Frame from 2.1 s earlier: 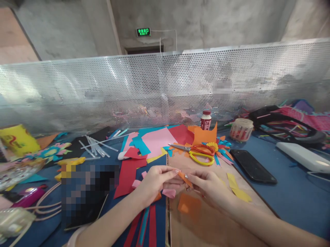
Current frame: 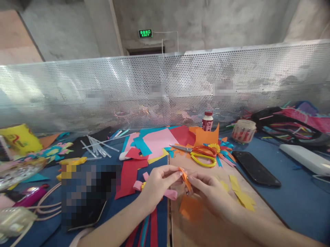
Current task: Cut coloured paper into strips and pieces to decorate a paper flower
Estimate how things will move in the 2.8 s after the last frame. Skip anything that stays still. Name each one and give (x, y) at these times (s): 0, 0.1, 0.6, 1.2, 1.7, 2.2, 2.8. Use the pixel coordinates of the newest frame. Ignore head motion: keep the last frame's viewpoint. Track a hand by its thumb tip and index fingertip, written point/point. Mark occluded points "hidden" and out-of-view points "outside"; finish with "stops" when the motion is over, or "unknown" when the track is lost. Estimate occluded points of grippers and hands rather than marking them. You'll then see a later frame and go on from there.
small folded orange paper piece: (186, 180) (183, 180) (179, 187) (179, 193) (179, 194) (180, 197) (186, 187)
left hand: (182, 171)/(184, 171) (181, 170)/(184, 172) (183, 185)/(186, 191) (183, 189)/(185, 192) (183, 191)/(184, 195) (184, 193)/(185, 197) (186, 184)/(185, 189)
right hand: (188, 177)/(188, 187) (187, 178)/(186, 191) (190, 183)/(187, 186) (190, 186)/(191, 193) (190, 189)/(192, 195) (191, 189)/(195, 196) (190, 186)/(190, 189)

